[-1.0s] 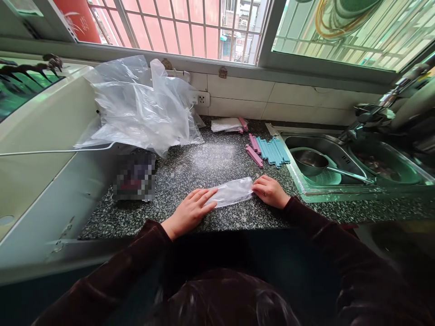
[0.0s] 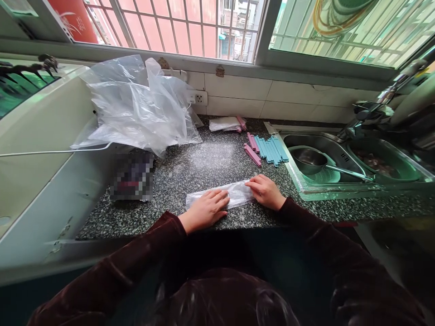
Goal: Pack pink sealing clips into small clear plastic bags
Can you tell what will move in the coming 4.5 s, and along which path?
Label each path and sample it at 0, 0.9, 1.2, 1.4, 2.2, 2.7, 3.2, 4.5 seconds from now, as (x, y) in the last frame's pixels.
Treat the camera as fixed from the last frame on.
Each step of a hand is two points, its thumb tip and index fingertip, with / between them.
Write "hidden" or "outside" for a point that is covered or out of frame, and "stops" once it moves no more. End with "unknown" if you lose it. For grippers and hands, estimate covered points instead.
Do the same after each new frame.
small clear plastic bag: (222, 196) (224, 197) (225, 198) (218, 199) (199, 208) (199, 208) (202, 202) (209, 195)
left hand: (226, 212)/(229, 201) (224, 227)/(228, 205) (223, 208)/(225, 192) (222, 191)/(222, 182) (204, 188)/(207, 193) (210, 168)/(206, 176) (203, 164)/(203, 170) (215, 182)/(215, 186)
right hand: (251, 187)/(244, 186) (247, 181)/(249, 182) (246, 179)/(247, 181) (243, 175)/(244, 178) (216, 176)/(223, 178) (213, 175)/(217, 176) (212, 174)/(216, 177) (219, 166)/(224, 169)

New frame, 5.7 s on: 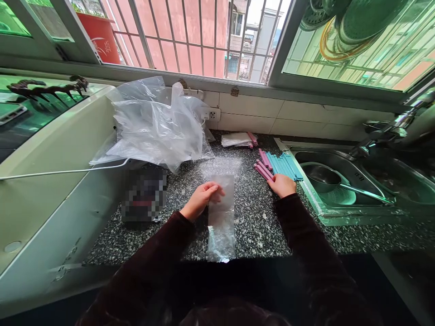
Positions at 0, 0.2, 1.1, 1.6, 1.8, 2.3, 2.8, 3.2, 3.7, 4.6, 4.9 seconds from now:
small clear plastic bag: (222, 217) (221, 217) (220, 216) (219, 215) (219, 216) (220, 218) (220, 223) (220, 225) (220, 230) stops
pink sealing clip: (263, 173) (259, 174) (254, 175) (251, 176) (250, 173) (235, 179) (226, 189) stops
left hand: (221, 185)/(221, 190) (221, 185)/(222, 188) (220, 185)/(220, 188) (220, 184)/(220, 187) (220, 184)/(220, 187) (223, 185)/(222, 189) (227, 193)/(225, 196) (220, 183)/(226, 194) stops
right hand: (267, 180)/(271, 182) (263, 178)/(265, 181) (252, 176)/(249, 169) (257, 180)/(258, 181) (254, 178)/(256, 178) (242, 183)/(241, 183) (234, 191)/(233, 190) stops

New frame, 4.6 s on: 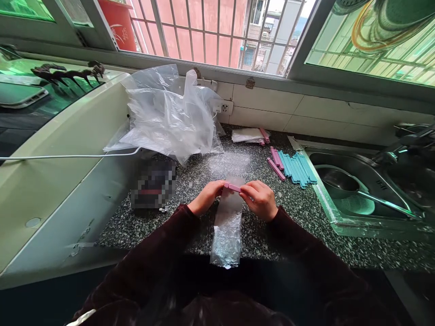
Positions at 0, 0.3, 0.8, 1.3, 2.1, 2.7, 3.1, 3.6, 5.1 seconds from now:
small clear plastic bag: (228, 224) (228, 226) (226, 226) (225, 227) (227, 225) (226, 225) (225, 223) (224, 221) (220, 218)
pink sealing clip: (234, 187) (235, 188) (236, 187) (235, 187) (235, 186) (237, 186) (240, 184) (245, 184) (253, 182)
left hand: (228, 182)/(233, 190) (231, 182)/(230, 193) (232, 181)/(229, 193) (230, 181)/(228, 192) (229, 180)/(231, 190) (232, 180)/(232, 190) (229, 178)/(228, 189) (228, 176)/(224, 187) (223, 173)/(221, 183)
right hand: (241, 192)/(240, 191) (241, 192)/(241, 191) (242, 191)/(242, 190) (242, 191)/(242, 189) (243, 189)/(242, 188) (245, 188)/(243, 185) (249, 186)/(246, 183) (254, 183)/(251, 180) (265, 180)/(263, 179)

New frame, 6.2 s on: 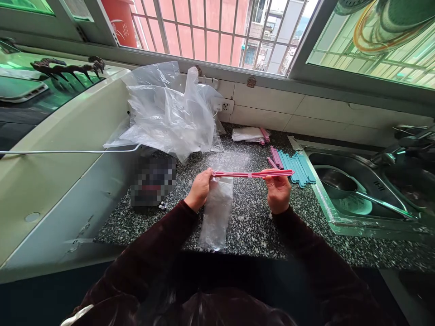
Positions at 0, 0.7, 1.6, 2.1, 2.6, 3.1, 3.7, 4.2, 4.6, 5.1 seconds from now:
pink sealing clip: (251, 175) (248, 175) (251, 184) (263, 176) (252, 184) (251, 183) (251, 183) (249, 183) stops
left hand: (214, 166)/(213, 175) (211, 164)/(211, 176) (217, 168)/(217, 178) (227, 184)/(226, 182) (229, 183)/(228, 181) (229, 183)/(218, 161) (232, 181)/(231, 176) (227, 177)/(223, 181) (223, 174)/(218, 176) (226, 176)/(222, 180)
right hand: (267, 175)/(266, 173) (264, 177)/(265, 173) (246, 186)/(248, 184) (257, 175)/(259, 175) (244, 185)/(246, 184) (247, 183)/(248, 183) (246, 184)/(247, 183) (245, 185)/(246, 184) (250, 184)/(252, 179) (253, 183)/(254, 183)

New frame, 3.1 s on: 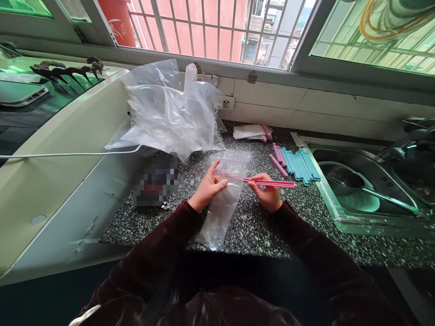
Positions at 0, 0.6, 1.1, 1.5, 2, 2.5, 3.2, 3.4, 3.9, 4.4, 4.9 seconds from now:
pink sealing clip: (253, 182) (253, 181) (251, 182) (248, 179) (248, 182) (245, 184) (240, 181) (238, 180) (235, 182) stops
left hand: (230, 182)/(219, 160) (234, 180)/(232, 175) (229, 176)/(225, 180) (224, 173)/(219, 175) (228, 175)/(223, 179) (231, 177)/(227, 182) (232, 178)/(226, 184) (233, 178)/(226, 184) (234, 182)/(231, 185) stops
right hand: (249, 182)/(250, 181) (248, 183)/(249, 181) (247, 184)/(248, 182) (253, 183)/(254, 178) (256, 182)/(256, 181) (252, 183)/(252, 182) (243, 185)/(243, 183) (242, 185)/(241, 183) stops

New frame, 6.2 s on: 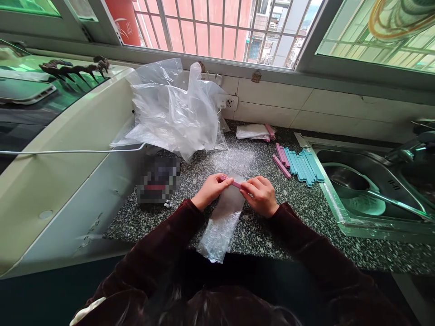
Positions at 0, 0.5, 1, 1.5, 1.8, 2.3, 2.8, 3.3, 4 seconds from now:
small clear plastic bag: (223, 219) (223, 216) (224, 215) (225, 214) (225, 213) (226, 213) (226, 214) (233, 201) (243, 190)
pink sealing clip: (237, 184) (238, 184) (238, 183) (238, 183) (238, 183) (239, 184) (239, 183) (250, 172) (261, 165)
left hand: (236, 179)/(229, 186) (235, 179)/(230, 182) (233, 181)/(230, 180) (233, 182)/(230, 180) (234, 182)/(231, 181) (233, 181)/(229, 183) (233, 180)/(228, 184) (238, 188)/(233, 194) (238, 194)/(233, 205)
right hand: (240, 189)/(240, 185) (244, 189)/(246, 183) (246, 187)/(248, 189) (246, 186)/(249, 189) (247, 186)/(249, 188) (247, 186)/(248, 188) (247, 186)/(248, 188) (259, 178)/(259, 179) (269, 173)/(269, 171)

